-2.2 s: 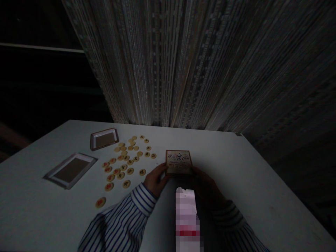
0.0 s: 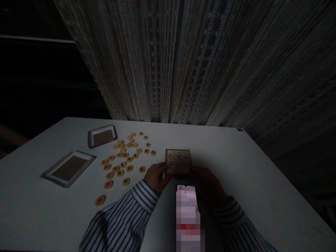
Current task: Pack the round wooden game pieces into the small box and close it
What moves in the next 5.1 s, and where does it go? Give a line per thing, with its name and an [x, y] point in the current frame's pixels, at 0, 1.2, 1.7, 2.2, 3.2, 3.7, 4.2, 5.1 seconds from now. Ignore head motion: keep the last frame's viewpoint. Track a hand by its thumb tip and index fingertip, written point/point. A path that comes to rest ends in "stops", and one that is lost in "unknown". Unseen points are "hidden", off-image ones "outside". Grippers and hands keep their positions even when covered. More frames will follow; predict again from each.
left hand: [170, 175]/[169, 165] [178, 161]/[177, 151] [179, 162]/[177, 151] [170, 160]/[171, 153] [169, 154]/[170, 155] [169, 154]/[168, 152] stops
right hand: [192, 175]/[187, 169] [186, 161]/[184, 152] [186, 161]/[184, 152] [191, 163]/[188, 160] [190, 163]/[188, 160] [191, 163]/[188, 161] [191, 164]/[188, 159] [194, 160]/[190, 156]

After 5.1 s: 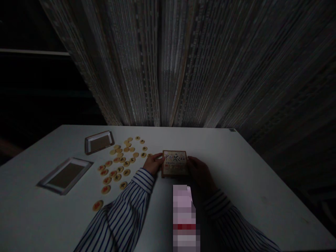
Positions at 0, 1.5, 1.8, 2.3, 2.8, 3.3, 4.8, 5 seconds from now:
closed printed chess box: [175, 163] [188, 156] [195, 154] [204, 150] [211, 147] [215, 145] stops
left hand: [166, 158]/[165, 154] [179, 155]/[176, 150] [185, 153]/[182, 148] [194, 149]/[191, 147] [203, 146]/[200, 144] [206, 146]/[204, 142] [215, 152]/[209, 138] [212, 153]/[206, 140]
right hand: [188, 161]/[185, 157] [200, 155]/[196, 151] [206, 153]/[203, 150] [215, 149]/[213, 147] [222, 146]/[220, 144] [224, 144]/[222, 143] [226, 148]/[222, 142] [225, 150]/[220, 144]

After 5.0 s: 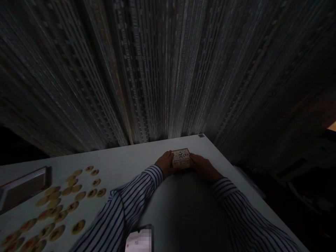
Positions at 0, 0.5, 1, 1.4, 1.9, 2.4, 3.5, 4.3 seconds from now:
left hand: [178, 170]/[173, 154] [178, 170]/[173, 154] [178, 171]/[173, 154] [178, 171]/[173, 154] [175, 176]/[171, 159] [175, 174]/[173, 163] [160, 174]/[162, 175] [131, 211]/[134, 211]
right hand: [191, 163]/[187, 156] [190, 159]/[187, 151] [186, 156]/[184, 149] [186, 156]/[183, 149] [190, 169]/[188, 158] [190, 169]/[188, 159] [192, 172]/[190, 159] [165, 219]/[160, 204]

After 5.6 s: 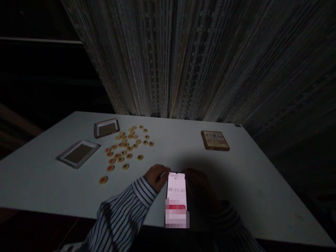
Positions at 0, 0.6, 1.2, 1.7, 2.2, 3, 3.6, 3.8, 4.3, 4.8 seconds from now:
empty white-rimmed box tray: [79, 153] [79, 153] [79, 153] [79, 153] [79, 153] [79, 153] [79, 153] [87, 154] stops
left hand: [167, 173]/[170, 171] [165, 181]/[170, 174] [153, 181]/[157, 178] [122, 176]/[126, 176] [76, 177]/[80, 172] [58, 176]/[59, 170] [67, 169]/[68, 165] [68, 169]/[69, 164] [70, 167]/[71, 162] [68, 167]/[70, 162]
right hand: [187, 178]/[181, 172] [190, 188]/[182, 177] [184, 185]/[179, 176] [165, 169]/[164, 166] [131, 161]/[130, 162] [104, 152]/[105, 152] [97, 145]/[99, 145] [96, 145]/[100, 147] [96, 144]/[100, 148] [93, 145]/[97, 149]

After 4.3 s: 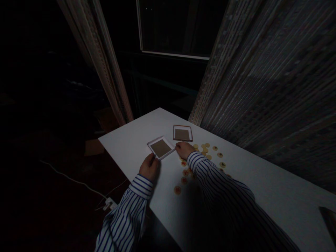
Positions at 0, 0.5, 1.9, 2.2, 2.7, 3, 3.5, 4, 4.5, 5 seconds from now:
empty white-rimmed box tray: [161, 148] [161, 148] [162, 145] [165, 147] [172, 150] [178, 154] [190, 165] [202, 170] [219, 174] [231, 181]
left hand: [157, 159]/[157, 153] [156, 159]/[156, 152] [152, 157]/[150, 151] [154, 156]/[152, 151] [161, 162]/[159, 155] [166, 165]/[162, 156] [178, 174]/[173, 156] [190, 177]/[187, 163] [209, 182]/[203, 169] [227, 201]/[211, 172]
right hand: [177, 147]/[176, 151] [175, 148]/[174, 150] [178, 152]/[174, 148] [180, 153]/[177, 150] [188, 161]/[186, 157] [194, 163]/[191, 153] [209, 176]/[205, 154] [223, 187]/[218, 161] [242, 197]/[236, 170] [261, 209]/[249, 179]

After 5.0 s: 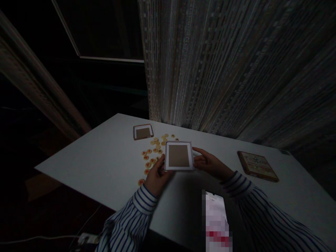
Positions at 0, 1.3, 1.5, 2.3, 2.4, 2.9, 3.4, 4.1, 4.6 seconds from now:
empty white-rimmed box tray: [178, 156] [198, 161] [199, 162] [203, 163] stops
left hand: [173, 171]/[164, 155] [188, 174]/[184, 161] [189, 175]/[186, 163] [194, 173]/[191, 161] [194, 173]/[190, 163] [194, 175]/[191, 165] stops
right hand: [194, 166]/[190, 150] [216, 172]/[209, 159] [218, 173]/[211, 161] [216, 175]/[213, 163] [216, 176]/[213, 163] [216, 176]/[213, 164] stops

